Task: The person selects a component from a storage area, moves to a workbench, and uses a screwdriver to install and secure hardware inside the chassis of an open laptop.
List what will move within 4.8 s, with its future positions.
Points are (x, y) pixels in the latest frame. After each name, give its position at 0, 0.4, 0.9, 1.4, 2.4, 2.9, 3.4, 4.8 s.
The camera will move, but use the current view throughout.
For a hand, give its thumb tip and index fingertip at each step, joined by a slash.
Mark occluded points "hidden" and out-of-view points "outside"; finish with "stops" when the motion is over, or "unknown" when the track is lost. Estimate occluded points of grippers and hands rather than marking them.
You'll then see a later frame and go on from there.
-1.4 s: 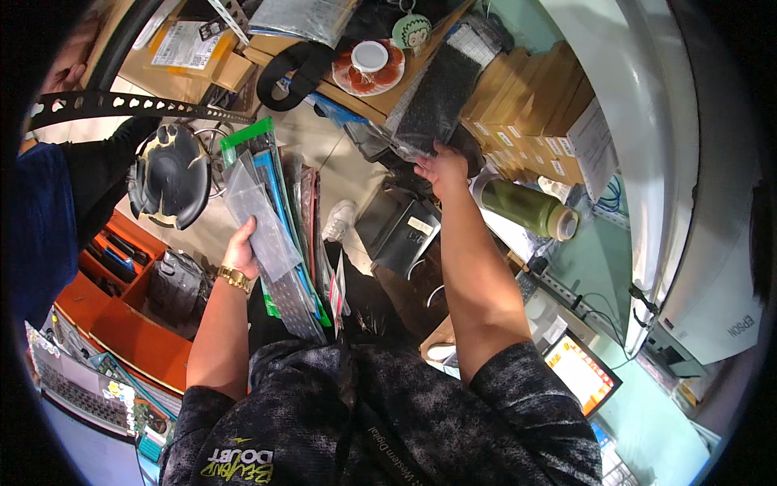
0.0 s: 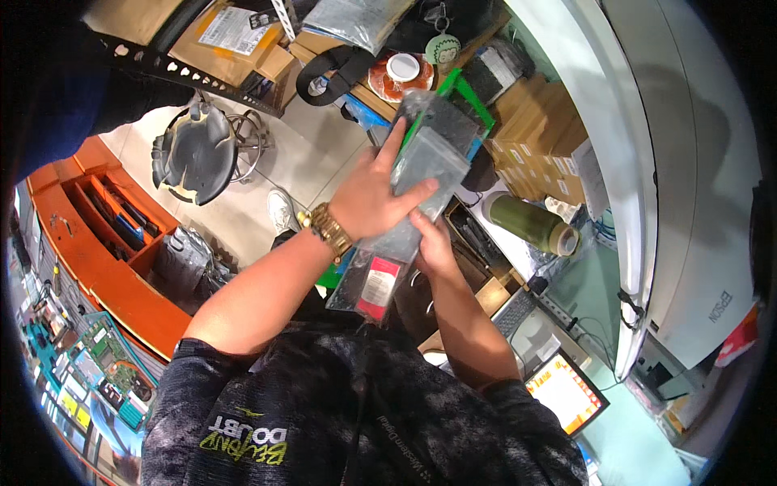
bundle of packaged keyboard parts with green edges: (415, 182) (455, 162) (464, 126) (466, 115) (475, 107) (467, 110) stops
keyboard pack in silver plastic bag: (358, 19) (358, 19) (358, 19) (358, 19) (371, 11) (363, 14) (449, 97) (478, 95)
left hand: (430, 190)/(391, 126) (434, 191)/(406, 168) (443, 147)/(428, 142) (433, 143)/(421, 150) (334, 24)/(343, 28) (330, 25)/(344, 27) (398, 139)/(404, 121) (271, 312)/(264, 324)
right hand: (415, 211)/(412, 192) (474, 165)/(455, 157) (487, 117)/(470, 117) (464, 141)/(439, 153) (461, 142)/(455, 149) (465, 162)/(448, 165) (420, 194)/(419, 199) (430, 276)/(435, 270)

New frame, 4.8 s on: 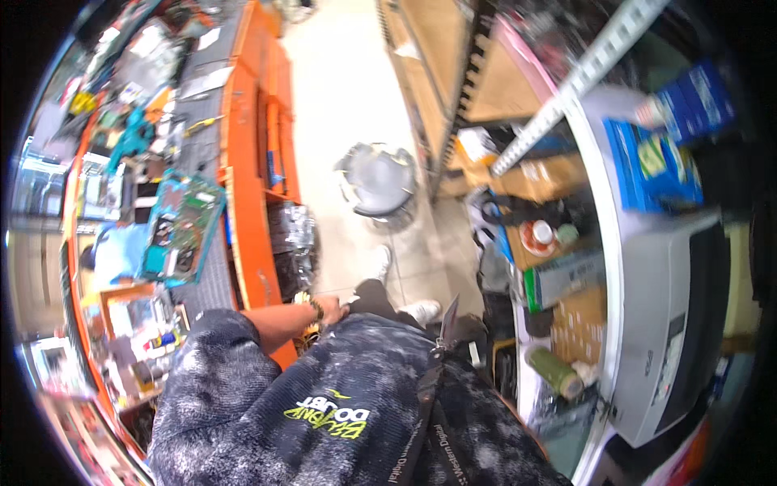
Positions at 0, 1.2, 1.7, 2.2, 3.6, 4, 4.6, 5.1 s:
left hand: (353, 312)/(334, 315) (273, 355)/(278, 355) (319, 366)/(327, 366) (322, 310)/(333, 312) (308, 189)/(313, 194) (295, 211)/(298, 216) (348, 281)/(352, 285) (377, 264)/(386, 263)
right hand: (467, 371)/(471, 371) (362, 236)/(370, 236) (325, 175)/(333, 176) (304, 111)/(312, 114) (206, 138)/(215, 132) (202, 145)/(213, 138) (232, 122)/(235, 124) (308, 134)/(311, 135)

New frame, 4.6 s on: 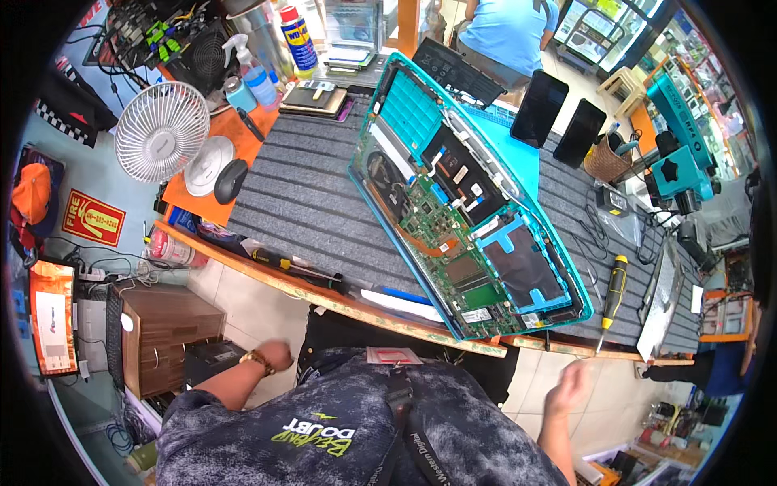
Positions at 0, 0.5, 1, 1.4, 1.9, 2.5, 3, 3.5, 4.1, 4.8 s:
teal laptop with exposed motherboard: (459, 213) (459, 213) (459, 213) (459, 213) (459, 213) (459, 213) (485, 212) (484, 208) (483, 200) (464, 230)
left hand: (290, 360)/(287, 358) (292, 399)/(292, 403) (294, 393)/(294, 398) (294, 388)/(295, 393) (292, 392)/(291, 395) (416, 473)/(444, 469) outside (352, 129)/(360, 119) (361, 140)/(373, 140) (348, 268)/(344, 231)
right hand: (573, 369)/(567, 372) (486, 415)/(484, 416) (482, 422)/(480, 422) (477, 426)/(475, 424) (468, 435)/(465, 432) (537, 340)/(535, 341) (553, 274)/(551, 273) (538, 298)/(567, 282) (573, 282)/(576, 275) (558, 315)/(567, 292)

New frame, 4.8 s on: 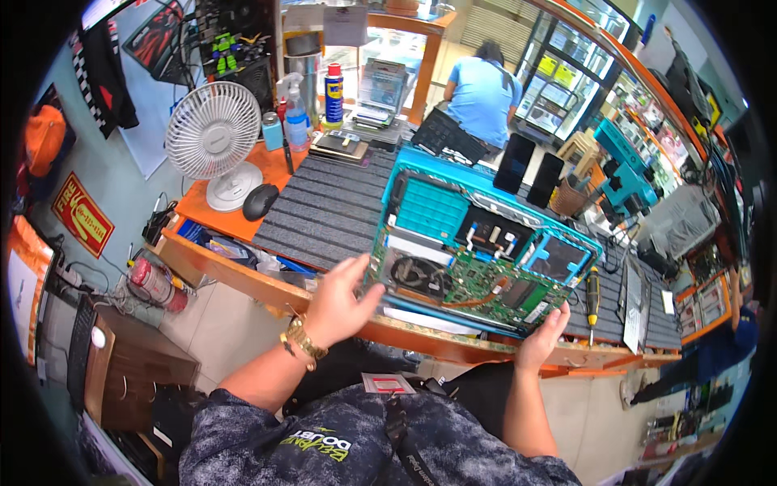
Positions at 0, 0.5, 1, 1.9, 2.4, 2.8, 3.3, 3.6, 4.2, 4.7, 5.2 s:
teal laptop with exposed motherboard: (480, 249) (477, 264) (453, 230) (452, 239) (456, 239) (452, 240) (467, 243) (465, 243) (453, 245) (444, 245) (446, 244)
yellow and black screwdriver: (592, 301) (592, 301) (592, 301) (589, 289) (624, 299) (632, 338) (597, 290) (592, 289) stops
left hand: (382, 290)/(376, 257) (403, 333)/(382, 292) (384, 316)/(361, 278) (394, 315)/(377, 280) (385, 302)/(378, 277) (342, 253)/(375, 247) (364, 255)/(395, 246) (362, 256)/(393, 249) (347, 260)/(379, 253) (344, 258)/(369, 248) (354, 254)/(377, 248)
right hand: (559, 314)/(560, 298) (558, 281)/(559, 267) (549, 256)/(551, 247) (584, 295)/(600, 289) (620, 297)/(624, 298) (641, 330)/(638, 320) (590, 282)/(600, 282) (585, 285)/(600, 281) (577, 290)/(580, 285) (573, 291)/(579, 286) (571, 291)/(577, 285)

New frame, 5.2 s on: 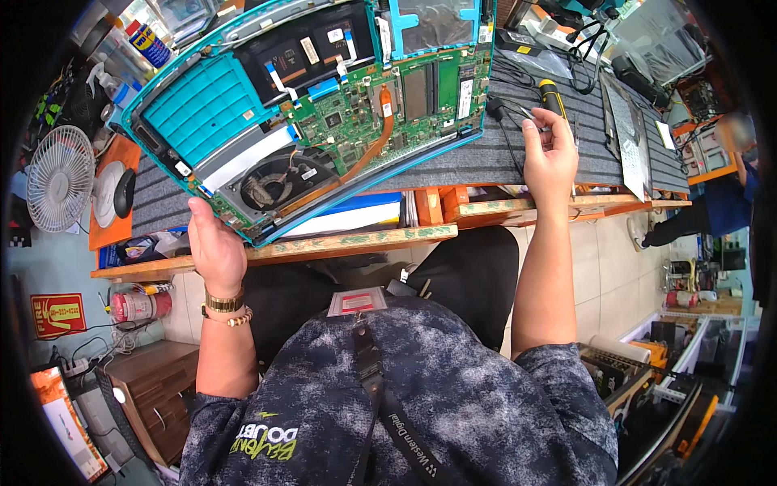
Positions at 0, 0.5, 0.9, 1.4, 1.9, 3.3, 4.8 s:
teal laptop with exposed motherboard: (322, 115) (316, 110) (325, 82) (328, 75) (340, 81) (350, 117) (350, 117)
metal tweezers: hidden hidden hidden hidden (593, 147) (470, 176) (467, 162)
left hand: (187, 203)/(221, 174) (179, 185)/(211, 161) (171, 145)/(202, 126) (173, 147)/(197, 124) (174, 142)/(199, 135) (435, 214)/(434, 186) (436, 215)/(431, 187)
right hand: (528, 123)/(535, 113) (559, 129)/(561, 121) (592, 142)/(595, 132) (599, 134)/(601, 141) (591, 137)/(599, 138) (474, 182)/(477, 171) (476, 165)/(480, 159)

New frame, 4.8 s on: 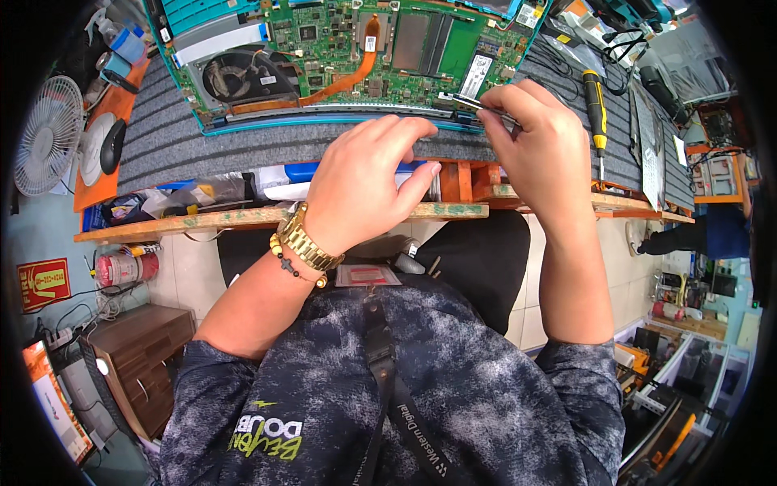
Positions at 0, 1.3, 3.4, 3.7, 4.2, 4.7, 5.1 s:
metal tweezers: (478, 106) (477, 117) (467, 111) stops
left hand: (435, 168)/(432, 134) (433, 169)/(430, 136) (433, 168)/(429, 135) (433, 168)/(429, 135) (432, 168)/(433, 128) (426, 144)/(422, 126) (433, 113)/(417, 108)
right hand: (489, 114)/(494, 108) (484, 122)/(490, 117) (478, 116)/(484, 109) (477, 116)/(483, 109) (475, 117)/(480, 115) stops

